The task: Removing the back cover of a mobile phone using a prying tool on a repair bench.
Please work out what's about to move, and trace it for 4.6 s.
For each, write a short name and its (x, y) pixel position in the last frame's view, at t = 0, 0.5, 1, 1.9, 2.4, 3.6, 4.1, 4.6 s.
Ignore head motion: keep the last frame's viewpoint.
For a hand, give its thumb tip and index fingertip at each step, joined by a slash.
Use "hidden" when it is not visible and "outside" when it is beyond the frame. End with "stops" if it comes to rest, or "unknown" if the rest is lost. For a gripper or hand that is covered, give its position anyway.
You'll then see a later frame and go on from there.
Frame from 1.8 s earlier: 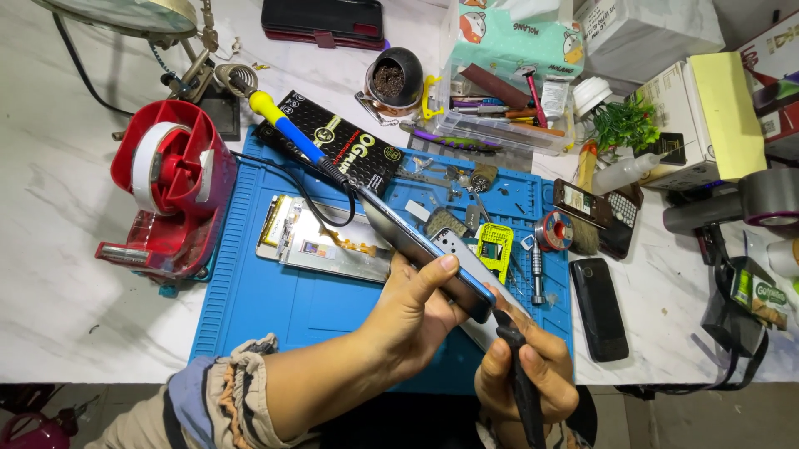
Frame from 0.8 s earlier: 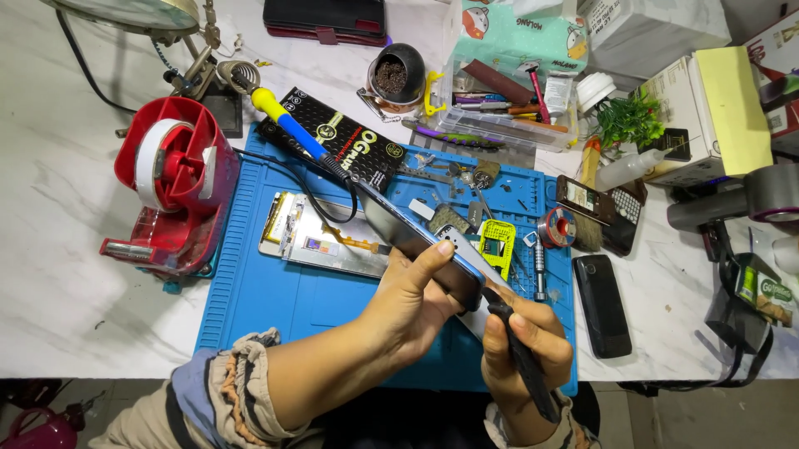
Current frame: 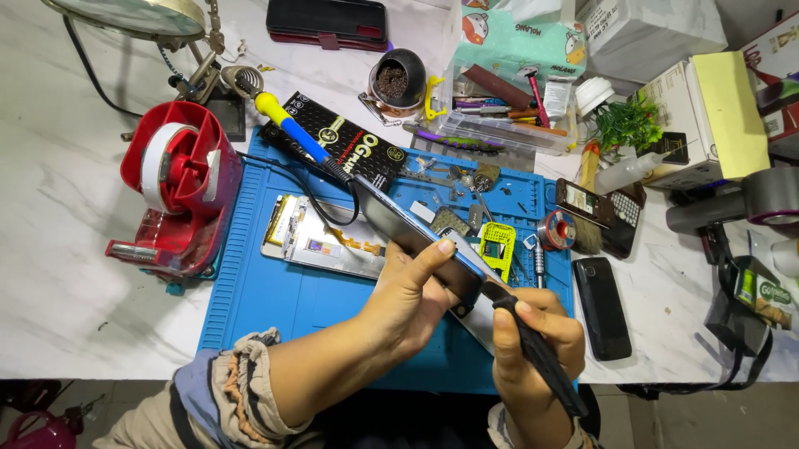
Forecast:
black prying tool: (534, 349) (545, 354) (497, 370) (541, 351) (530, 357) (530, 346) (531, 337) (521, 351)
left hand: (450, 244)/(432, 217) (456, 254)/(427, 216) (454, 256)/(413, 229) (458, 250)/(432, 214) (451, 246)/(422, 222) (450, 244)/(413, 218) (448, 244)/(409, 230) (452, 244)/(416, 226)
right hand: (500, 313)/(525, 317) (508, 318)/(531, 319) (477, 318)/(484, 321) (504, 317)/(526, 317) (491, 319)/(508, 311) (489, 306)/(499, 305) (487, 303)/(495, 300) (483, 308)/(490, 304)

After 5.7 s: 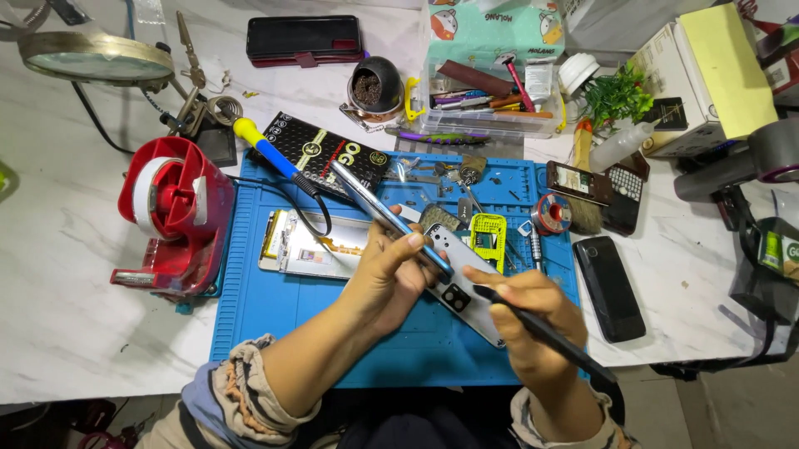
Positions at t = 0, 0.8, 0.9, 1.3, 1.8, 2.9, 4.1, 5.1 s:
blue smartphone: (392, 220) (437, 286) (440, 300) (472, 336) (460, 341) (450, 358) (441, 361) (437, 358)
black prying tool: (544, 332) (497, 385) (509, 394) (563, 400) (540, 387) (603, 412) (591, 416) (565, 428)
left hand: (421, 239)/(398, 213) (433, 306)/(458, 255) (432, 309)/(464, 269) (422, 396)/(462, 368) (470, 372)/(455, 328) (447, 342)/(477, 356) (447, 355)/(469, 370) (449, 376)/(466, 360)
right hand: (496, 310)/(498, 300) (476, 355)/(471, 317) (474, 356)/(476, 325) (516, 362)/(505, 368) (493, 357)/(487, 371) (543, 374)/(527, 352) (526, 381)/(509, 365) (517, 394)/(494, 371)

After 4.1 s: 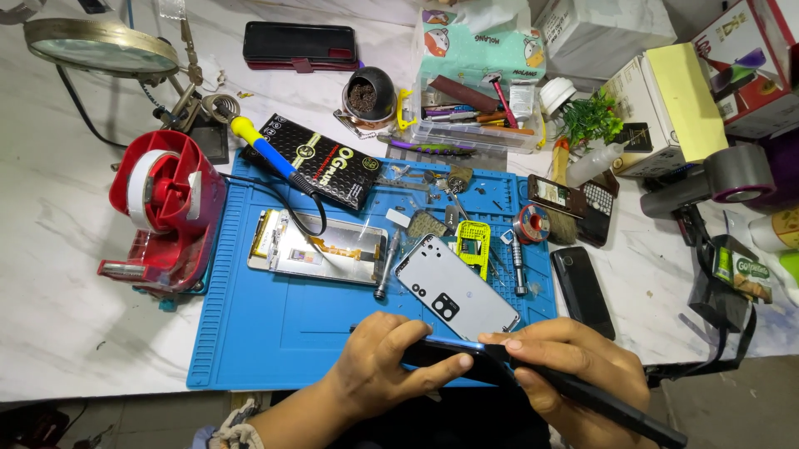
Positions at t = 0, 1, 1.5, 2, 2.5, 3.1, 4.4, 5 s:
blue smartphone: (437, 355) (434, 352) (439, 351) (433, 346) (434, 337) (435, 350) stops
black prying tool: (584, 395) (560, 408) (578, 381) (528, 419) (564, 369) (571, 384) (566, 388) (570, 398)
left hand: (441, 351)/(465, 363) (445, 369)/(462, 353) (440, 353)/(452, 334) (440, 358)/(443, 329) (435, 346)/(439, 316) (446, 370)/(430, 324) (442, 368)/(430, 314) (438, 356)/(434, 314)
right hand: (525, 366)/(509, 352) (515, 380)/(494, 358) (520, 352)/(506, 336) (495, 386)/(485, 361) (504, 337)/(493, 322) (517, 355)/(509, 337) (519, 351)/(488, 340) (520, 358)/(490, 348)

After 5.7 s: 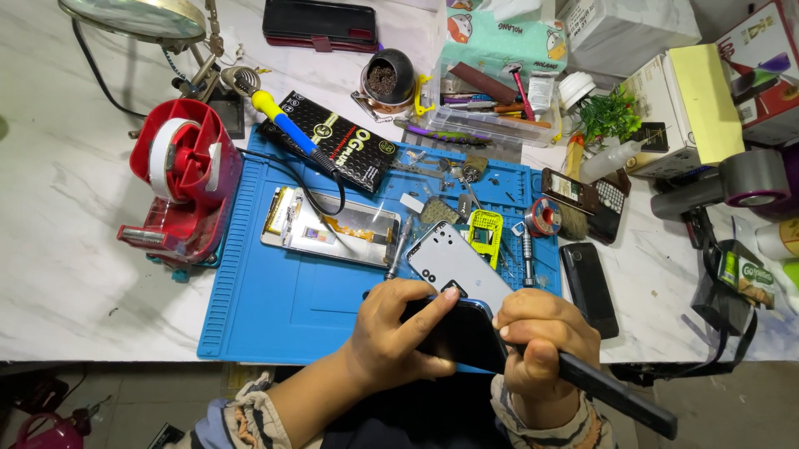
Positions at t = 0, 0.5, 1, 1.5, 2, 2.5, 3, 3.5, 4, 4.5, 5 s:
blue smartphone: (447, 329) (446, 326) (448, 327) (443, 370) (449, 348) (455, 341) (452, 336) (455, 330) (459, 330) (453, 324) (452, 326)
black prying tool: (592, 380) (581, 390) (579, 371) (574, 399) (585, 409) (587, 400) (568, 409) (576, 406) (571, 368) (587, 389) (581, 416)
left hand: (456, 342)/(452, 294) (461, 340)/(446, 297) (459, 337)/(441, 296) (462, 369)/(432, 341) (467, 358)/(450, 324) (468, 362)/(462, 317) (464, 348)/(460, 316) (467, 345)/(459, 305) (469, 350)/(452, 300) (462, 342)/(437, 291) (462, 338)/(440, 297)
right hand: (543, 339)/(510, 337) (517, 341)/(519, 323) (525, 340)/(546, 334) (513, 381)/(534, 367) (525, 381)/(547, 371) (526, 366)/(552, 365) (517, 369)/(534, 364) (513, 351)/(534, 354) (516, 339)/(537, 333) (525, 356)/(544, 355) (529, 375)/(537, 367)

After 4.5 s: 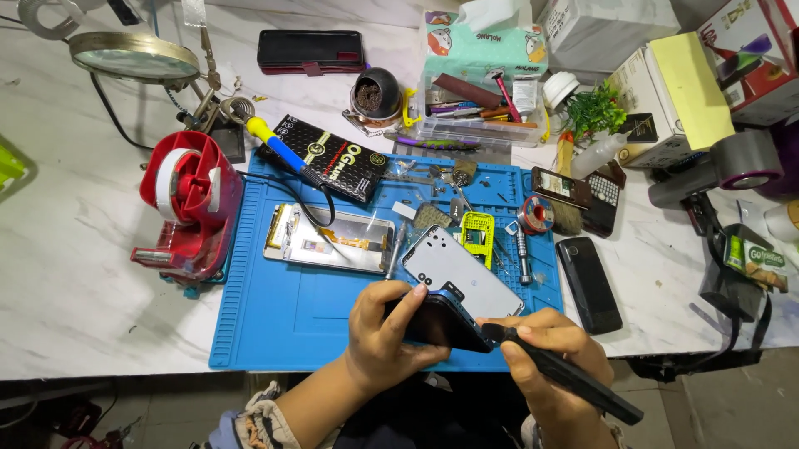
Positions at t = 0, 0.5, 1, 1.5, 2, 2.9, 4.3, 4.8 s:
blue smartphone: (439, 319) (437, 322) (436, 320) (431, 313) (432, 314) (429, 314) (430, 308) (429, 301)
black prying tool: (562, 372) (555, 397) (532, 404) (556, 375) (559, 388) (558, 372) (501, 408) (553, 340)
left hand: (450, 337)/(421, 289) (450, 333)/(422, 294) (446, 330)/(419, 292) (446, 330)/(408, 283) (443, 328)/(413, 284) (446, 340)/(406, 280) (438, 320)/(417, 280) (437, 314)/(406, 270)
right hand: (503, 344)/(520, 342) (505, 361)/(512, 353) (492, 366)/(499, 359) (499, 350)/(517, 344) (499, 355)/(506, 354) (494, 349)/(502, 338) (480, 345)/(485, 358) (491, 318)/(507, 315)

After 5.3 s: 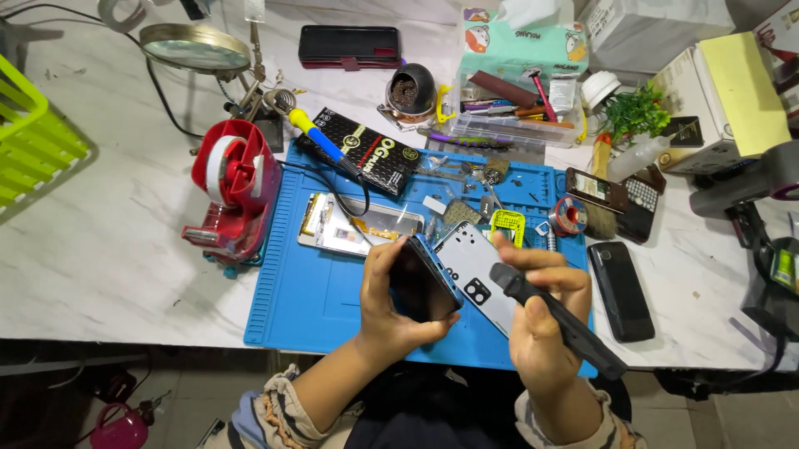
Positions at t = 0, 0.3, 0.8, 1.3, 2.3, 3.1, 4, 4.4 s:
blue smartphone: (422, 281) (426, 298) (421, 309) (418, 312) (429, 292) stops
black prying tool: (557, 321) (503, 369) (496, 375) (498, 377) (521, 386) (495, 383) (487, 383) (526, 361)
left hand: (455, 313)/(403, 241) (447, 333)/(420, 253) (443, 362)/(425, 263) (447, 346)/(430, 269) (445, 313)/(422, 266) (445, 309)/(420, 264) (453, 320)/(420, 268) (437, 318)/(426, 267)
right hand: (533, 299)/(533, 283) (468, 339)/(444, 310) (446, 367)/(448, 334) (449, 358)/(438, 326) (478, 352)/(504, 350) (463, 345)/(482, 347) (448, 345)/(465, 341) (500, 338)/(516, 327)

